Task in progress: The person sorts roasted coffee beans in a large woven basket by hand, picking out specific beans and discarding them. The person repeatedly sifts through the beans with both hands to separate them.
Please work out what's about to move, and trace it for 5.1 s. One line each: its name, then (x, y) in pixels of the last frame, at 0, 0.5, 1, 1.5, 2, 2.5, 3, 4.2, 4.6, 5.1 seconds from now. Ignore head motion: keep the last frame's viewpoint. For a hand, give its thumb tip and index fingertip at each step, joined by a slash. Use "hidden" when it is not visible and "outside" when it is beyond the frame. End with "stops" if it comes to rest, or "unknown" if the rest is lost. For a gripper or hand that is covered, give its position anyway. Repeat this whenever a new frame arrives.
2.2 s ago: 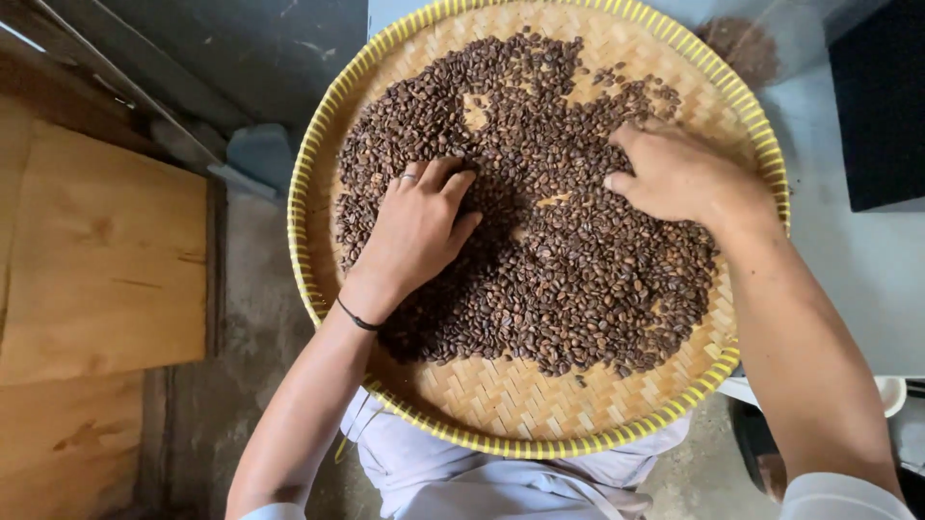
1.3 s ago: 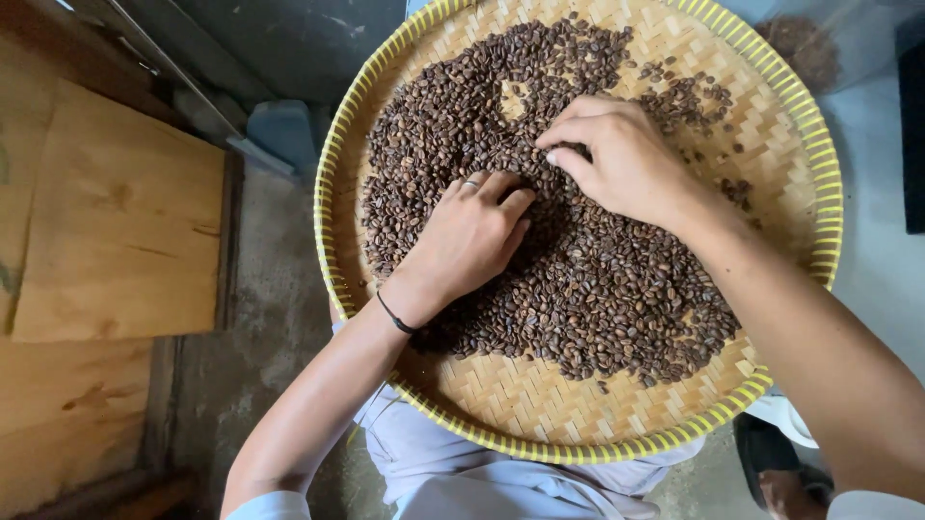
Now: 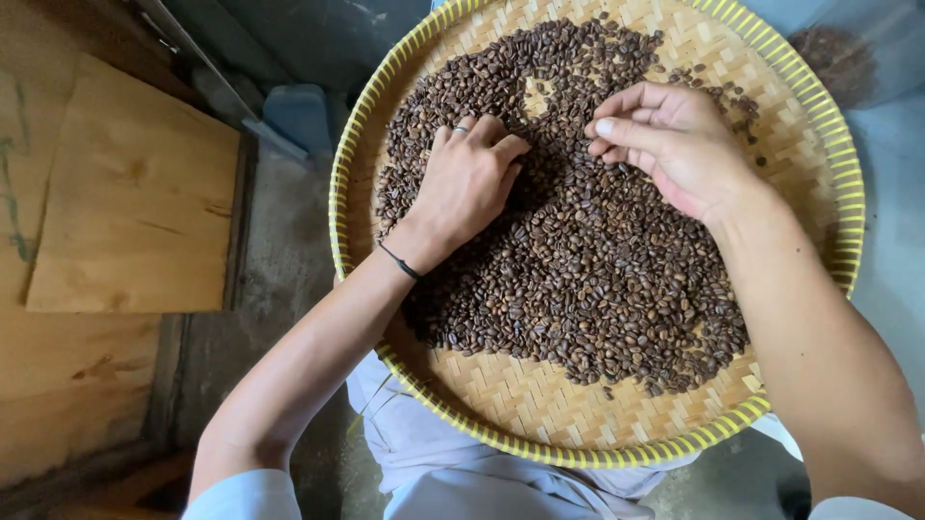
small handful of coffee beans: hidden hidden (588, 127) (553, 155) (514, 123) (521, 136) (529, 149) (468, 108) (525, 155) (517, 151)
left hand: (521, 158)/(523, 144) (541, 126)/(551, 129) (589, 126)/(595, 126) (568, 114)/(597, 123) (515, 94)/(523, 97) (458, 87)/(471, 56) (530, 86)/(572, 132) (458, 61)/(479, 78) (521, 82)/(579, 134) (510, 87)/(553, 121)
right hand: (602, 136)/(597, 115) (631, 112)/(629, 98) (598, 133)/(596, 107) (577, 128)/(576, 121) (588, 149)/(576, 139) (559, 199)/(562, 189) (572, 147)/(566, 135) (567, 167)/(560, 158) (585, 149)/(585, 136) (580, 135)/(572, 120)

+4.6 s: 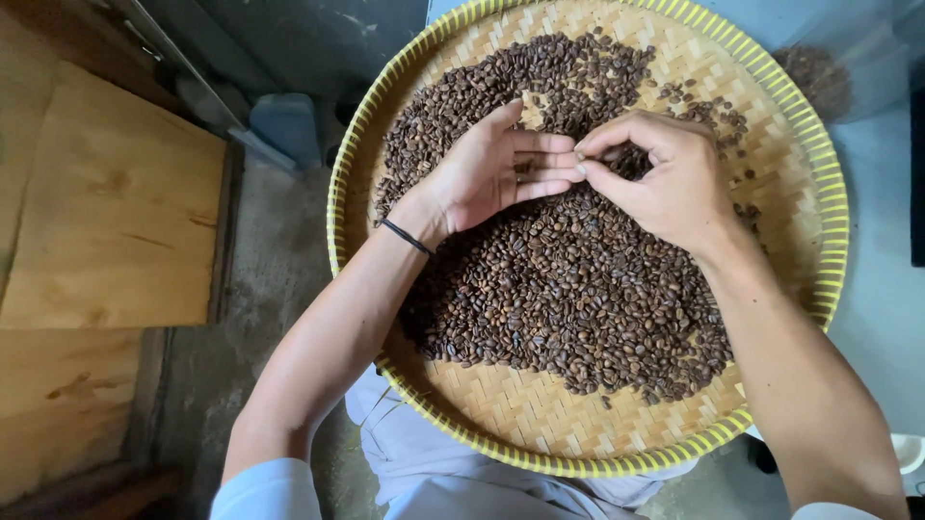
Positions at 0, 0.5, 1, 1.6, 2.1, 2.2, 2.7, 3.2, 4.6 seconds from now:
small handful of coffee beans: (523, 170) (515, 166) hidden hidden hidden hidden (504, 151) (466, 124) hidden
left hand: (519, 99)/(577, 150) (509, 103)/(551, 137) (433, 66)/(426, 94) (453, 74)/(449, 104) (454, 78)/(453, 106) (456, 78)/(454, 108) (503, 95)/(542, 129) (465, 77)/(477, 109) (481, 87)/(483, 118)
right hand: (583, 165)/(584, 152) (577, 151)/(570, 136) (590, 180)/(566, 166) (536, 188)/(527, 172) (551, 173)/(545, 158) (542, 172)/(531, 158) (548, 144)/(550, 135) (550, 184)/(549, 173) (630, 136)/(614, 110)

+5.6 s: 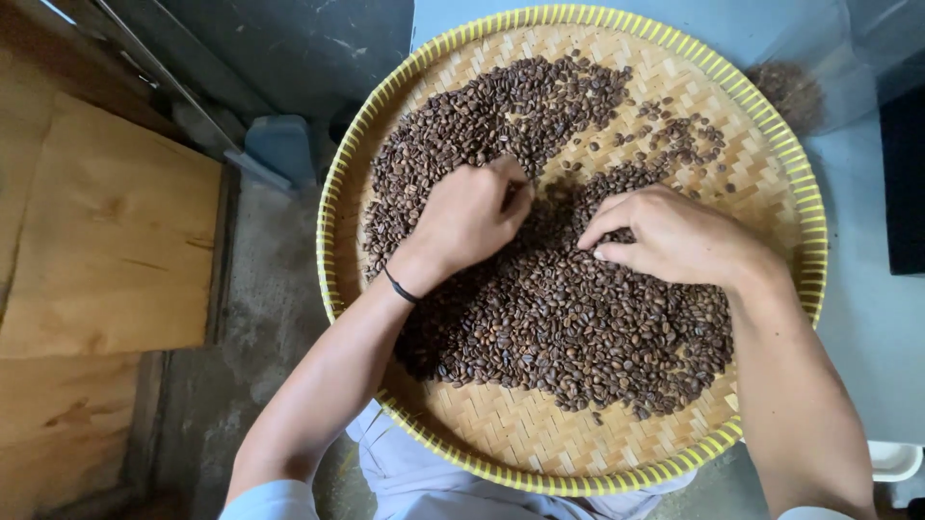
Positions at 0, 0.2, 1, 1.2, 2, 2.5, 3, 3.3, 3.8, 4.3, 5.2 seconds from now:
left hand: (523, 193)/(526, 203) (562, 234)/(548, 242) (562, 275)/(568, 255) (571, 290)/(579, 272) (601, 268)/(579, 275) (450, 131)/(457, 120) (446, 132)/(454, 121) (410, 84)/(411, 105) (403, 84)/(400, 110) (403, 100)/(425, 104) (501, 111)/(553, 144)
right hand: (598, 256)/(579, 249) (619, 228)/(592, 225) (457, 190)/(431, 172) (510, 215)/(495, 205) (623, 201)/(602, 190) (604, 206)/(590, 196) (597, 210)/(588, 199) (519, 154)/(509, 143) (488, 137)/(478, 126) (481, 157)/(471, 152) (551, 174)/(546, 162)

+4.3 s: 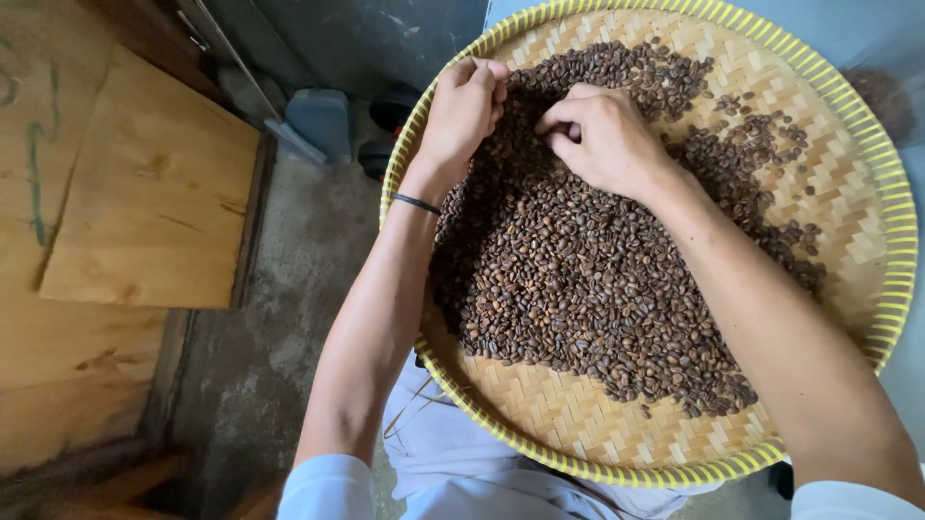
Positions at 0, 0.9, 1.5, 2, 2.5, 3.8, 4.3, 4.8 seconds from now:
pile of roasted coffee beans: (604, 234) (613, 231) (613, 231) (613, 231) (613, 231) (621, 225) (620, 223) (623, 231)
small handful of coffee beans: hidden (590, 154) (617, 173) (644, 153) hidden hidden hidden hidden
left hand: (486, 73)/(507, 78) (594, 89)/(639, 128) (612, 107)/(665, 147) (632, 85)/(680, 108) (767, 109)/(769, 85) (590, 315)/(596, 267) (583, 303)/(591, 256) (570, 297)/(574, 257)
right hand: (554, 139)/(543, 133) (635, 159)/(630, 146) (670, 167)/(669, 157) (709, 125)/(689, 109) (716, 130)/(698, 131) outside unknown

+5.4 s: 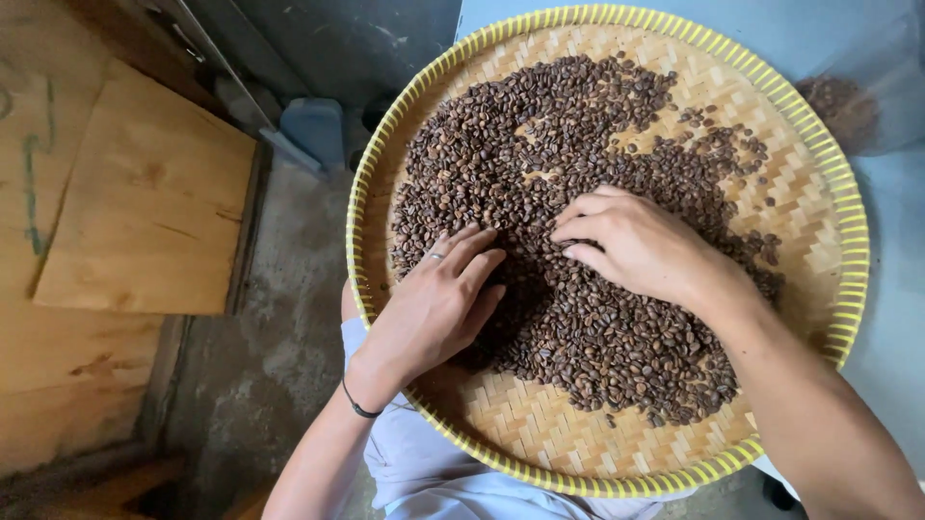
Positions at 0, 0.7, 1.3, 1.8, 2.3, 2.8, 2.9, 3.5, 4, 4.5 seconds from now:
left hand: (502, 295)/(504, 255) (546, 219)/(487, 147) (658, 292)/(634, 210) (515, 218)/(497, 207) (581, 340)/(564, 249) (584, 351)/(588, 279) (565, 323)/(573, 270) (471, 168)/(479, 163) (479, 162)/(476, 171) (473, 147)/(477, 142)
right hand: (578, 255)/(561, 242) (640, 185)/(620, 171) (625, 178)/(603, 167) (624, 210)/(611, 199) (579, 193)/(565, 185) (504, 159)/(491, 156) (504, 163)/(493, 158) (541, 193)/(538, 186) (598, 177)/(597, 168) (608, 165)/(603, 152)

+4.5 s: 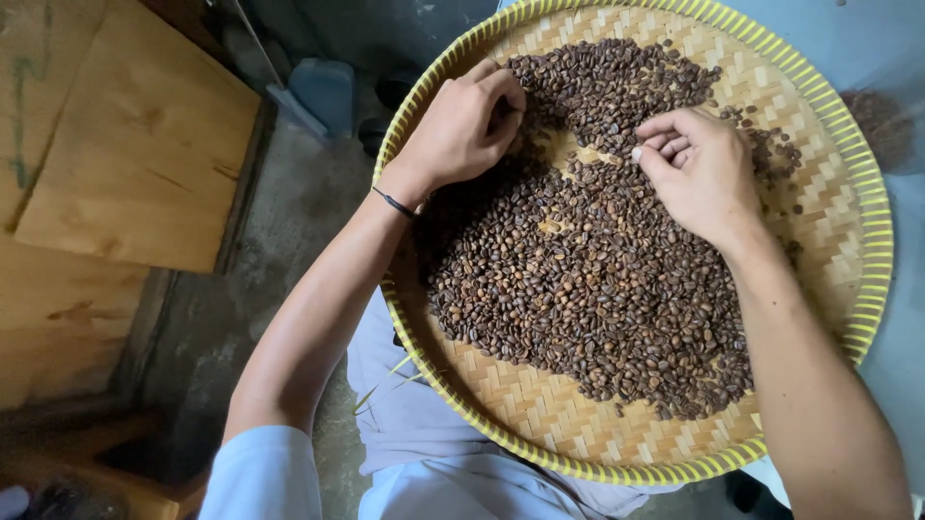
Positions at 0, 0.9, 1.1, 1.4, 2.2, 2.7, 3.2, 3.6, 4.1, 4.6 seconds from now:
small handful of coffee beans: hidden hidden hidden hidden (555, 143) (544, 140) (534, 137) hidden hidden hidden
left hand: (512, 119)/(516, 114) (526, 119)/(546, 117) (546, 131)/(554, 132) (565, 116)/(582, 120) (557, 80)/(600, 113) (500, 61)/(500, 84) (541, 75)/(573, 107) (543, 95)/(543, 113) (523, 71)/(516, 95) (561, 123)/(562, 147)
right hand: (644, 153)/(641, 139) (613, 152)/(603, 145) (613, 158)/(604, 147) (623, 140)/(616, 128) (610, 122)/(603, 85) (595, 156)/(590, 149) (606, 138)/(604, 133) (606, 151)/(597, 140) (600, 175)/(598, 172) (572, 210)/(573, 200)

